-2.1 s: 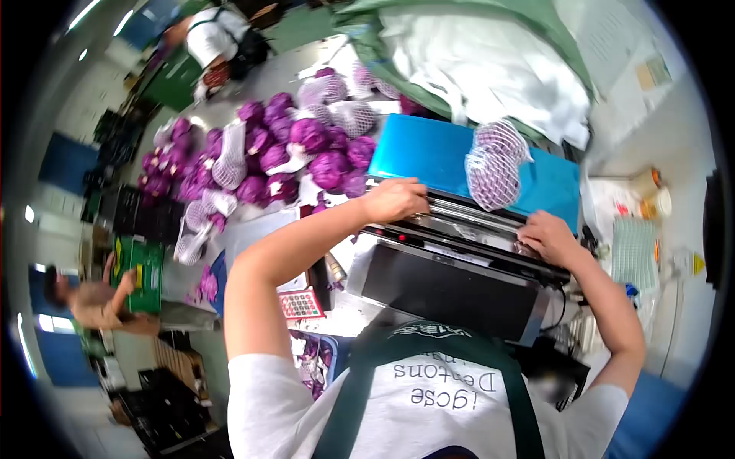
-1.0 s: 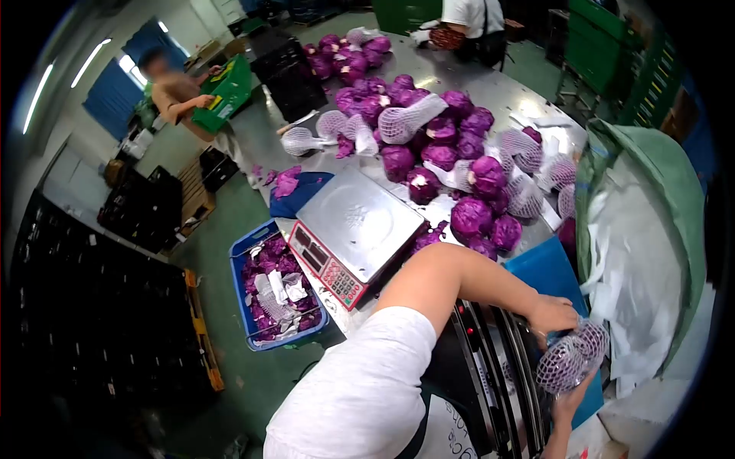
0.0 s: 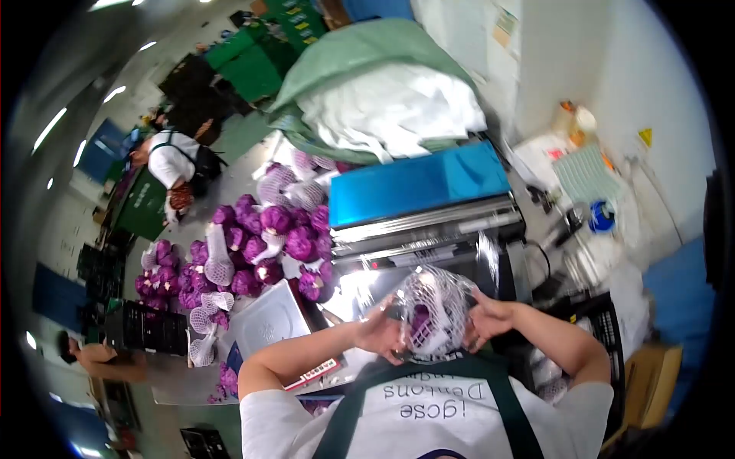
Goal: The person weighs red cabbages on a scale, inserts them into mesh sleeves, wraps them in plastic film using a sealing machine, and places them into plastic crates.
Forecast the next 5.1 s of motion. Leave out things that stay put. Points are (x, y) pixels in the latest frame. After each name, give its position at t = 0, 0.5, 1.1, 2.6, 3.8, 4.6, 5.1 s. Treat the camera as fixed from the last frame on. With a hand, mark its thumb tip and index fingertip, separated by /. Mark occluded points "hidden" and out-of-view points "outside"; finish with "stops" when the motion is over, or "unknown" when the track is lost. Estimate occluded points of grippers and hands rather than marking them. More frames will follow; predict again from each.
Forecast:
red cabbages in white mesh sleeve: (434, 312) (431, 330) (433, 330) (477, 417) (587, 413) hidden hidden
clear plastic film sheet: (431, 304) (425, 324) (425, 333) (482, 419) (591, 413) hidden hidden
left hand: (388, 293)/(418, 330) (373, 325)/(389, 331) (360, 337)/(365, 346) (491, 428)/(501, 389) (559, 408)/(570, 391) (312, 349)/(310, 331) (231, 293)/(215, 288)
right hand: (474, 285)/(452, 331) (481, 339)/(470, 346) (514, 319)/(514, 329) (467, 399)/(456, 392) (601, 407)/(607, 413) (395, 361)/(393, 354) (333, 334)/(328, 328)

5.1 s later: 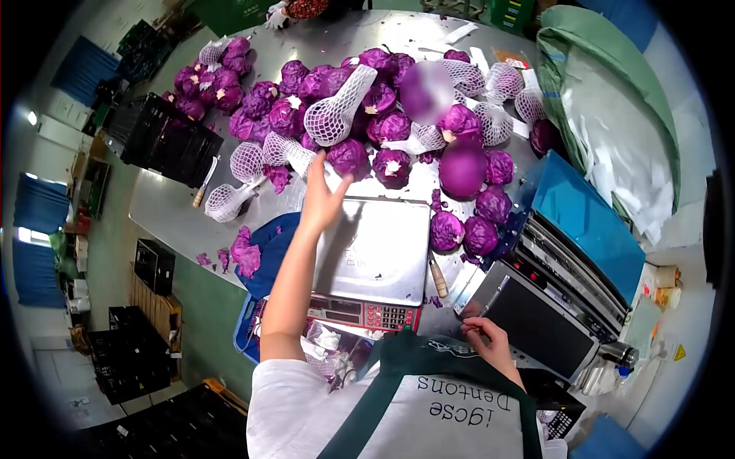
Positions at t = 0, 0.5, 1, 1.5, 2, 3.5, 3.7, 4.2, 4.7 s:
red cabbage in white mesh sleeve: (331, 118) (317, 115) (374, 258) (375, 260) (367, 282) (334, 363) (343, 368) (347, 365) (362, 359)
left hand: (350, 180)/(323, 154) (318, 112)/(298, 118) (337, 248)/(381, 259) (326, 281)/(312, 262) (340, 274)/(325, 252) (330, 349)/(333, 309) (336, 347)/(353, 325) (328, 356)/(360, 341) (344, 345)/(381, 331)
right hand: (470, 334)/(468, 323) (470, 323)/(469, 311) (394, 293)/(410, 244) (402, 290)/(419, 254) (377, 281)/(381, 250) (355, 396)/(343, 343) (374, 380)/(367, 339) (398, 327)/(388, 319) (411, 336)/(387, 341)

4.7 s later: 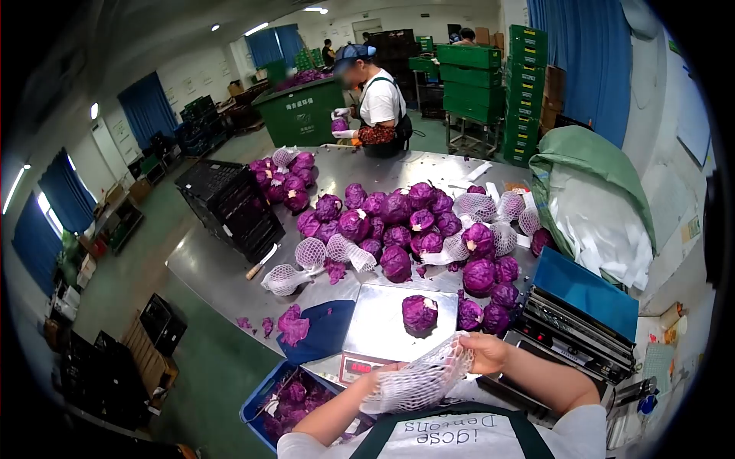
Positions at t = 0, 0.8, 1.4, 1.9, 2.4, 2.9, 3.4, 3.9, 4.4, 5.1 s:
red cabbage in white mesh sleeve: (413, 382) (395, 317) (399, 334) (397, 309) (410, 313) (406, 311) (404, 314) (410, 315) (406, 335) (598, 277)
small red cabbage: (419, 313) (419, 313) (435, 332) (431, 311) (432, 311) (432, 307) (430, 310) (432, 313) (434, 336) hidden
left hand: (401, 368)/(424, 372) (370, 294)/(377, 299) (371, 312)/(386, 323) (392, 327)/(371, 310) (416, 313)/(411, 302) (426, 343)/(427, 329) (420, 356)/(418, 326) (386, 331)/(388, 327) (363, 319)/(378, 316) (602, 231)/(603, 245)
right hand: (458, 342)/(442, 348) (429, 291)/(432, 297) (451, 315)/(442, 320) (448, 328)/(438, 330) (440, 323)/(449, 315) (452, 306)/(456, 307) (454, 307)/(458, 309) (463, 322)/(462, 323) (433, 345)/(445, 331) (599, 302)/(601, 307)

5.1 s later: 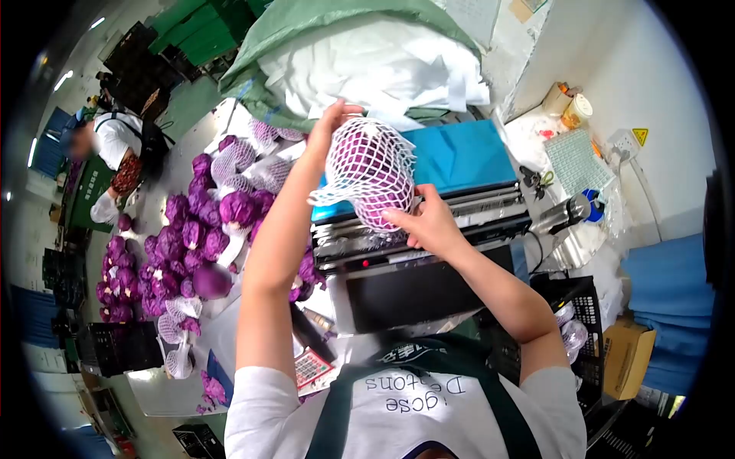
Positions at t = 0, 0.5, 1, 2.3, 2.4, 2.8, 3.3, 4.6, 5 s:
red cabbage in white mesh sleeve: (370, 170) (400, 159) (402, 161) (397, 163) (396, 164) (433, 283) (421, 326) (436, 360) (432, 399)
clear plastic film sheet: hidden hidden (414, 219) (397, 162) (396, 164) (422, 282) (426, 318) (461, 355) (444, 419)
left hand: (340, 100)/(361, 111) (384, 108)/(394, 115) (337, 230)/(355, 219) (383, 194)/(357, 136) (388, 197)/(357, 134) (417, 291)/(427, 308) (371, 334)/(399, 342) (462, 340)/(475, 343) (436, 407)/(436, 390)
right hand: (386, 214)/(410, 197) (419, 199)/(434, 173) (481, 208)/(469, 208) (422, 190)/(419, 125) (422, 193)/(417, 126) (465, 267)/(454, 282) (472, 334)/(457, 328) (546, 315)/(534, 324) (405, 437)/(423, 418)

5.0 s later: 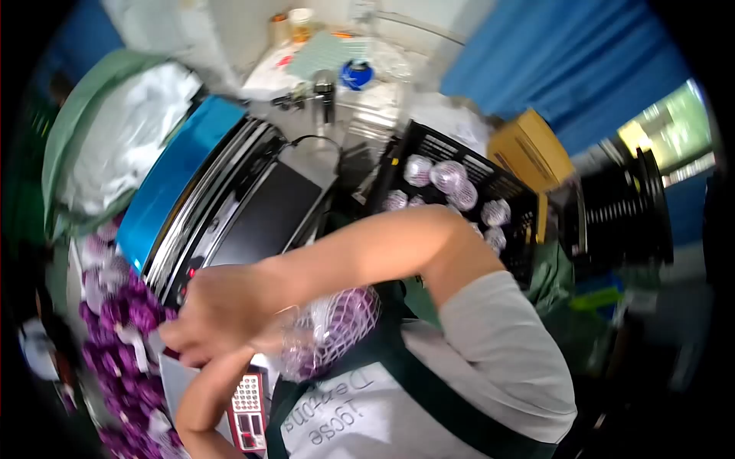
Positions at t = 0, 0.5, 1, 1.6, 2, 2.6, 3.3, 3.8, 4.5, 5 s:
red cabbages in white mesh sleeve: (496, 213) (496, 213) (496, 213) (504, 214) (507, 216) (507, 219) (507, 219) (507, 219) (507, 219) (518, 296)
red cabbage in white mesh sleeve: (327, 330) (346, 348) (438, 271) (479, 209) (488, 209) (485, 210) (485, 210) (485, 210) (485, 210) (508, 273)
black plastic crate: (459, 201) (459, 201) (459, 201) (459, 201) (459, 201) (459, 201) (459, 201) (459, 201) (459, 209) (488, 263)
clear plastic film sheet: (304, 335) (337, 346) (437, 262) (492, 203) (497, 203) hidden hidden hidden hidden hidden
left hand: (315, 332)/(319, 319) (341, 343)/(339, 330) (425, 248)/(411, 246) (498, 190)/(489, 192) (497, 228)/(495, 202) (435, 171)/(440, 160) (436, 153)/(436, 137) unknown
right hand: (194, 360)/(195, 332) (305, 335)/(305, 326) (425, 233)/(422, 234) (504, 219)/(507, 205) (514, 223)/(519, 210) (492, 201)/(496, 191) (513, 209)/(515, 202) unknown

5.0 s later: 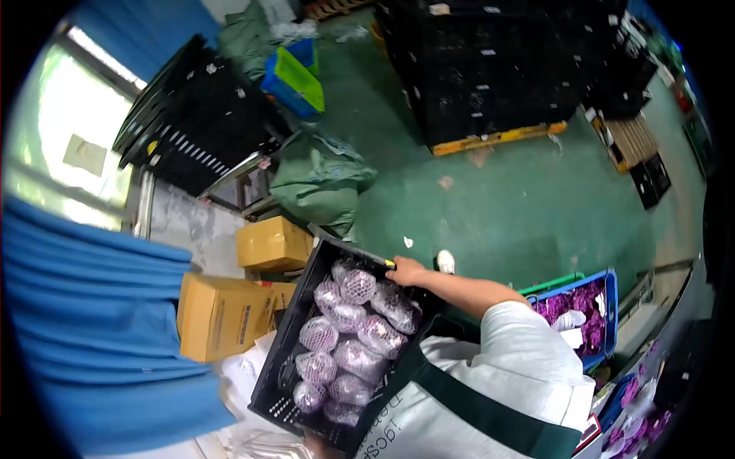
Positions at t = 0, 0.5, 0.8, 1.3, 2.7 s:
red cabbages in white mesh sleeve: (355, 281) (474, 162) (497, 161) (474, 173) (494, 190)
red cabbage in white mesh sleeve: (339, 308) (451, 174) (477, 166) (460, 176) (479, 192)
black plastic crate: (345, 342) (433, 202) (453, 184) (447, 191) (463, 207)
left hand: (308, 424)/(312, 428) (352, 240)/(352, 245) (390, 190)/(388, 194) (399, 204)/(397, 207) (402, 212)/(400, 210)
right hand: (387, 274)/(395, 263) (501, 166)/(509, 170) (519, 172)/(524, 175) (489, 187)/(497, 186) (377, 343)/(374, 343)

